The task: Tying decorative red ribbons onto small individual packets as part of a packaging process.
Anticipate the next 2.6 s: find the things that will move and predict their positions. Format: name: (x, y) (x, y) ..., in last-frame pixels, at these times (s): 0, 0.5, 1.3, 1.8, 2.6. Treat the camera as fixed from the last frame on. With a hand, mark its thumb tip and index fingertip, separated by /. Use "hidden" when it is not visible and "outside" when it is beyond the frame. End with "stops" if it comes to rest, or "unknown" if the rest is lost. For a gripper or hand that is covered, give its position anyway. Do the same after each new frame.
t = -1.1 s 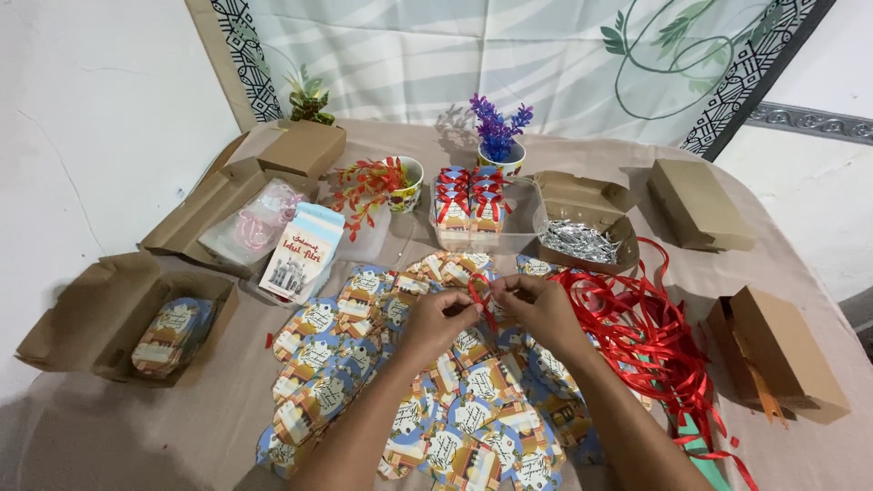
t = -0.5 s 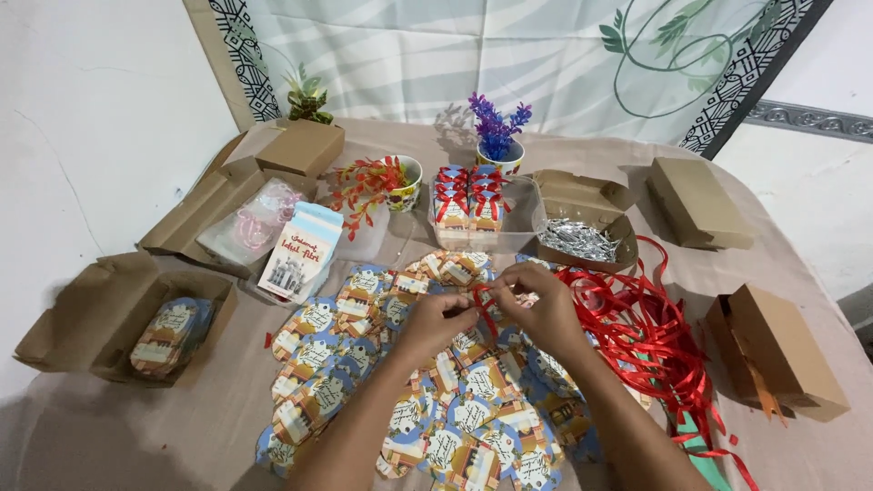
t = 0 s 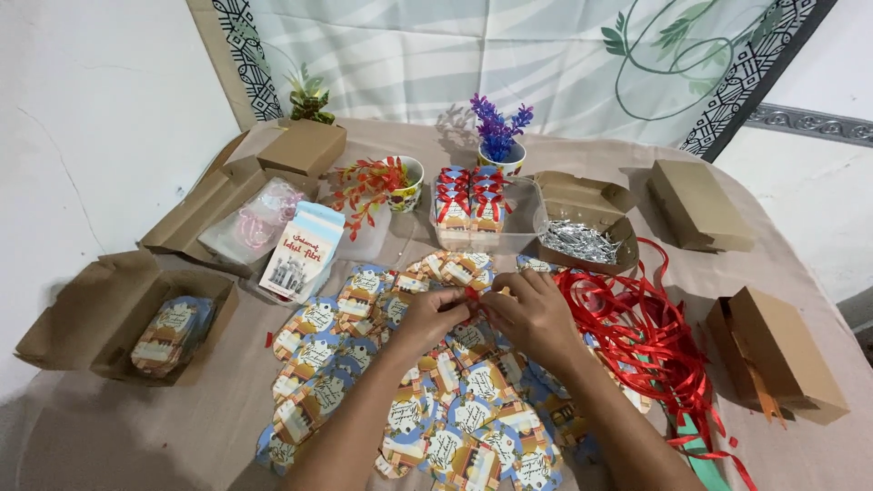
right hand: (489, 301)/(481, 299) (493, 304)/(484, 303) (507, 292)/(491, 269) (481, 299)/(482, 297) (488, 285)/(483, 289)

